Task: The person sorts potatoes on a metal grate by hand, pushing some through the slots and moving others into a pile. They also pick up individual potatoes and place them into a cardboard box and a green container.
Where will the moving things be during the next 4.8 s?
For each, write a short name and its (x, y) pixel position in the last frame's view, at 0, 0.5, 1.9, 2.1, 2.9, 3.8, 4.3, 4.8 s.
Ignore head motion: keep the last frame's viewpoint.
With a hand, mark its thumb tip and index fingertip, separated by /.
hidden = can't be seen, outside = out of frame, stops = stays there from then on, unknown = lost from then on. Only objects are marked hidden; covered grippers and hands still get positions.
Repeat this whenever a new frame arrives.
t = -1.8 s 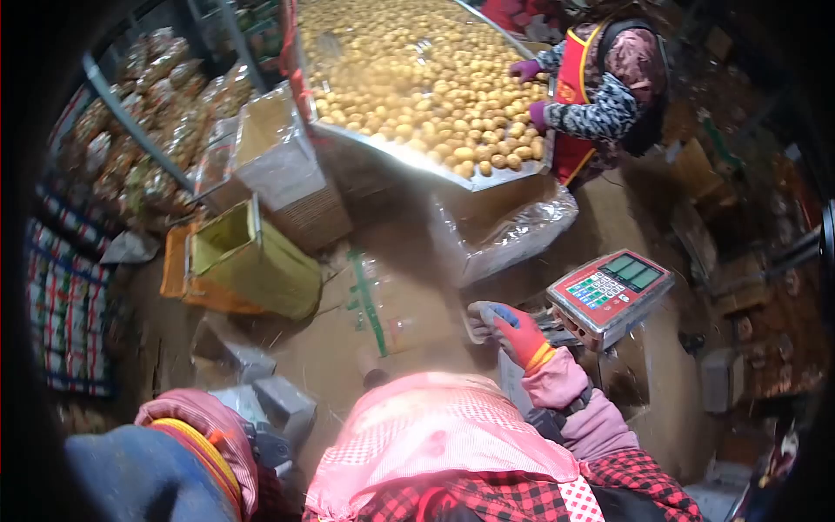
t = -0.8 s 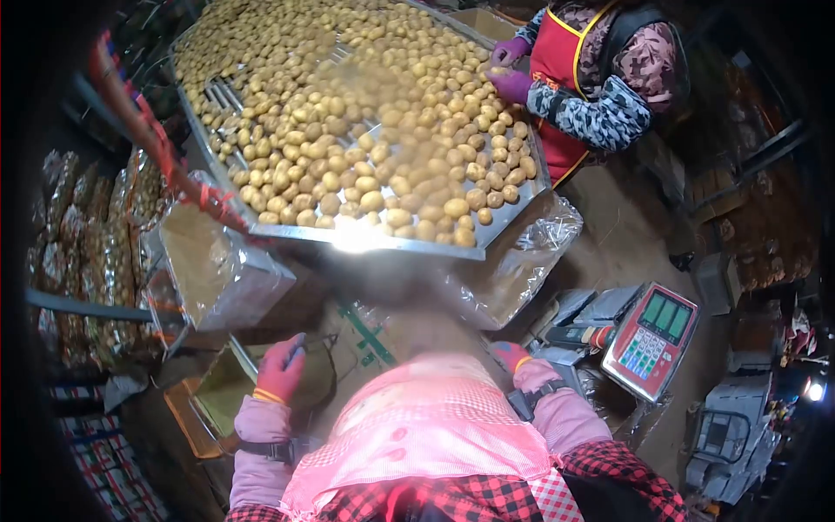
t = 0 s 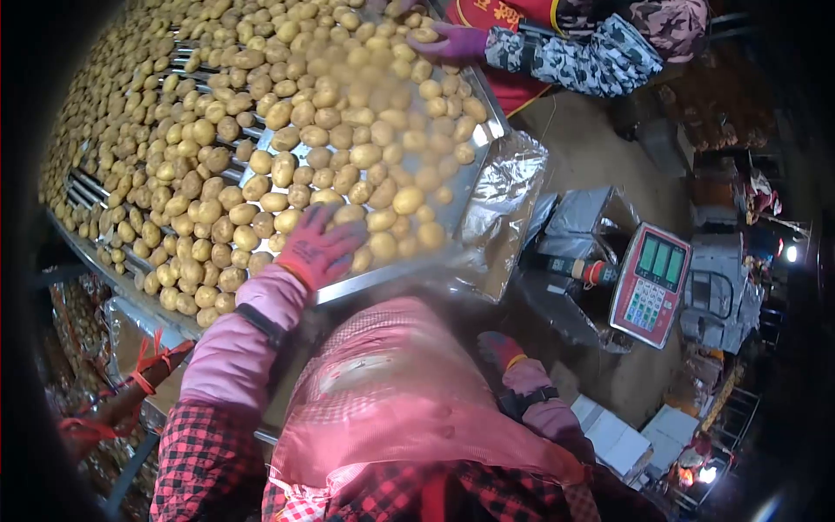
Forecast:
round yellow potato: hidden hidden (284, 376) (249, 421) outside hidden hidden hidden
small blemished potato: hidden (431, 233) (334, 292) (310, 309) (260, 432) hidden hidden hidden
left hand: (347, 262)/(362, 234) (314, 293)/(314, 262) (280, 355)/(294, 318) (253, 388)/(268, 343) (247, 486)/(244, 463) (200, 320)/(191, 308) (267, 187)/(277, 165) (399, 284)/(407, 249)
right hand: (485, 337)/(480, 333) (425, 249)/(450, 219) (344, 318)/(310, 276) (314, 332)/(295, 302) (266, 442)/(264, 430) (403, 327)/(395, 323) (485, 293)/(474, 286) (467, 217)/(463, 196)

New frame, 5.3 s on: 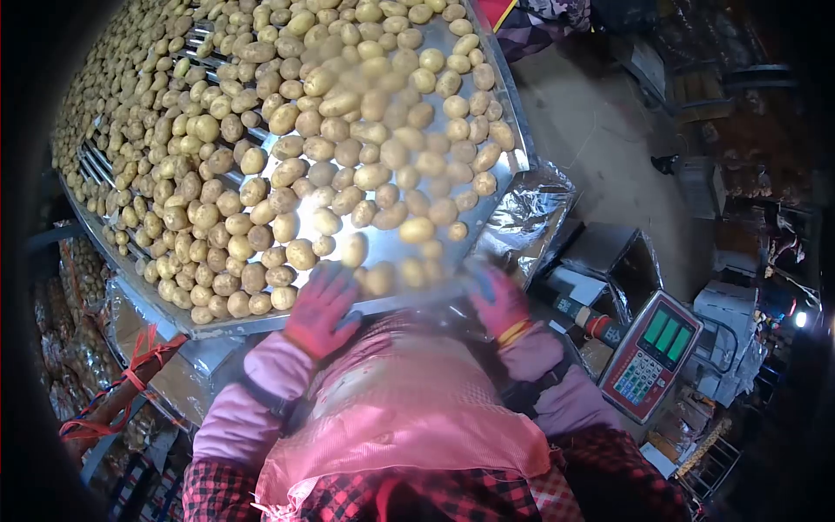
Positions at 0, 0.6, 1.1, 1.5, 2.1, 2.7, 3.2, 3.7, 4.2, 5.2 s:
handful of small potatoes: hidden hidden hidden (281, 309) (260, 347) (281, 361) (269, 369) (236, 344) (228, 347) (235, 379)
left hand: (353, 318)/(358, 287) (306, 311)/(307, 285) (321, 285)/(343, 273) (264, 280)/(298, 271) (241, 335)/(257, 315) (258, 343)/(281, 327) (244, 339)/(278, 332) (226, 334)/(232, 330) (206, 322)/(210, 336) (204, 378)/(220, 355)
right hand: (470, 291)/(474, 261) (447, 282)/(452, 242) (421, 261)/(433, 227) (448, 166)/(473, 125) (379, 219)/(366, 180) (337, 281)/(318, 246) (316, 299)/(312, 295) (288, 332)/(277, 289) (302, 118)/(309, 73) (194, 261)/(181, 245)

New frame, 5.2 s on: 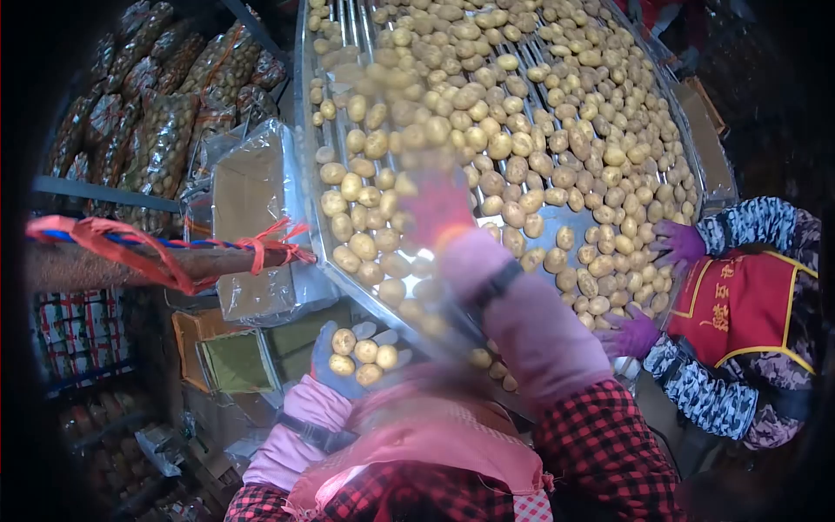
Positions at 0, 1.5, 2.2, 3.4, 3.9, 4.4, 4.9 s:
left hand: (325, 322)/(367, 325) (368, 347)/(382, 330) (484, 333)/(509, 319) (496, 363)/(524, 349) (510, 383)/(541, 366) (481, 352)/(505, 323) (474, 367)/(495, 337)
right hand: (409, 230)/(408, 203) (469, 401)/(492, 375) (522, 435)/(543, 422) (589, 377)/(608, 365) (596, 362)/(620, 347) (548, 390)/(576, 368) (561, 369)/(579, 346)

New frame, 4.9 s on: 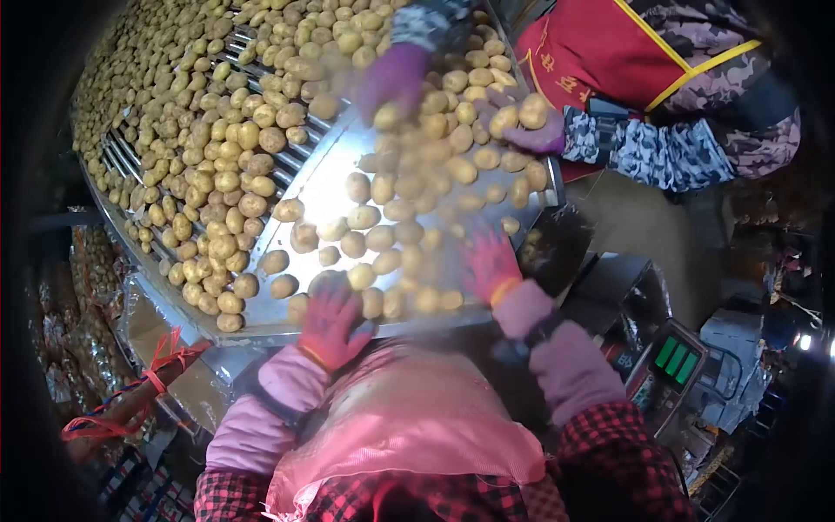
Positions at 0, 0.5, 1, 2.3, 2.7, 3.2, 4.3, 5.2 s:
small yellow potato: hidden hidden hidden (350, 313) (405, 344) hidden hidden hidden
left hand: (360, 328)/(353, 291) (376, 304)/(375, 259) (352, 320)/(333, 279) (344, 335)/(337, 289) (414, 369)/(419, 341) (327, 274)/(299, 231) (291, 295)/(274, 269) (227, 428)/(211, 376)
right hand: (458, 260)/(456, 226) (471, 269)/(474, 233) (417, 249)/(425, 205) (346, 301)/(359, 290) (407, 324)/(397, 321) (477, 394)/(482, 380) (426, 196)/(429, 153) (272, 392)/(241, 350)

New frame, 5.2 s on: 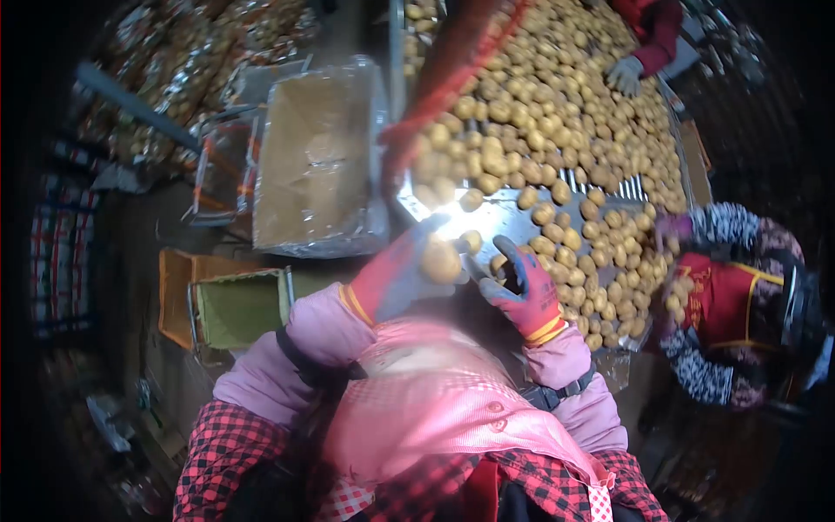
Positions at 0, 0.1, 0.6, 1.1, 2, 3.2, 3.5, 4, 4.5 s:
large yellow potato: (441, 261) (405, 252) (189, 261) hidden hidden hidden hidden hidden hidden
left hand: (446, 276)/(444, 221) (421, 278)/(413, 215) (164, 269)/(169, 242) (230, 234)/(242, 220) (403, 271)/(417, 263) (545, 306)/(573, 294) (529, 304)/(556, 287) (537, 307)/(560, 283) (534, 305)/(559, 281)
right hand: (480, 293)/(501, 242) (466, 290)/(481, 240) (450, 269)/(446, 234) (482, 271)/(487, 241) outside/(330, 511) (544, 407)/(563, 402) (586, 310)/(610, 298) (588, 339)/(604, 322) (609, 314)/(621, 310)

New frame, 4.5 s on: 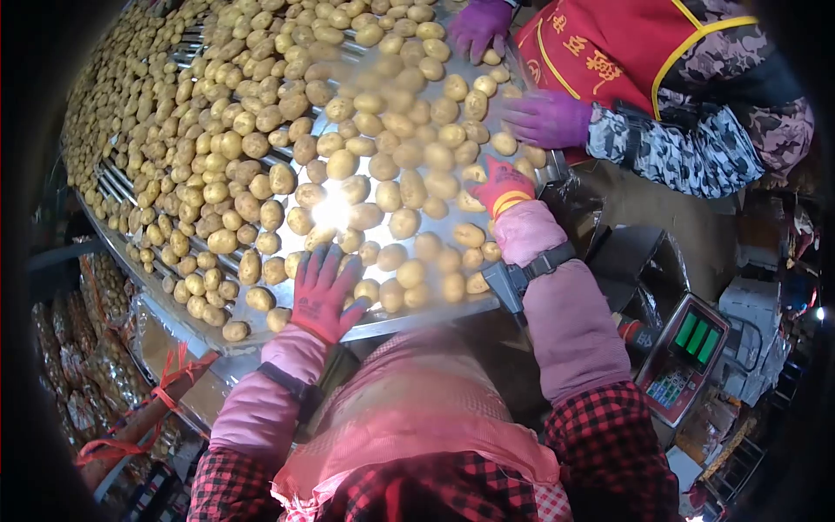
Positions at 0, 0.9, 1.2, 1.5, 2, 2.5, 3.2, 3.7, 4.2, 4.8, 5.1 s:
small yellow potato: hidden (243, 448) (250, 491) hidden hidden hidden hidden hidden hidden hidden hidden
left hand: (362, 307)/(354, 261) (246, 445)/(236, 443) (244, 498)/(248, 491) (243, 477)/(241, 466) (395, 303)/(397, 255) (336, 285)/(310, 244) (377, 289)/(382, 249) (309, 233)/(305, 197) (261, 288)/(239, 257) stops
right hand: (466, 191)/(485, 161) (380, 279)/(375, 260) (375, 276)/(373, 259) (424, 354)/(418, 315) (528, 335)/(546, 285) (516, 326)/(516, 309) (514, 220)/(527, 173) (490, 155)/(499, 114) (464, 253)/(466, 205) (440, 250)/(427, 210) (439, 250)/(427, 211)

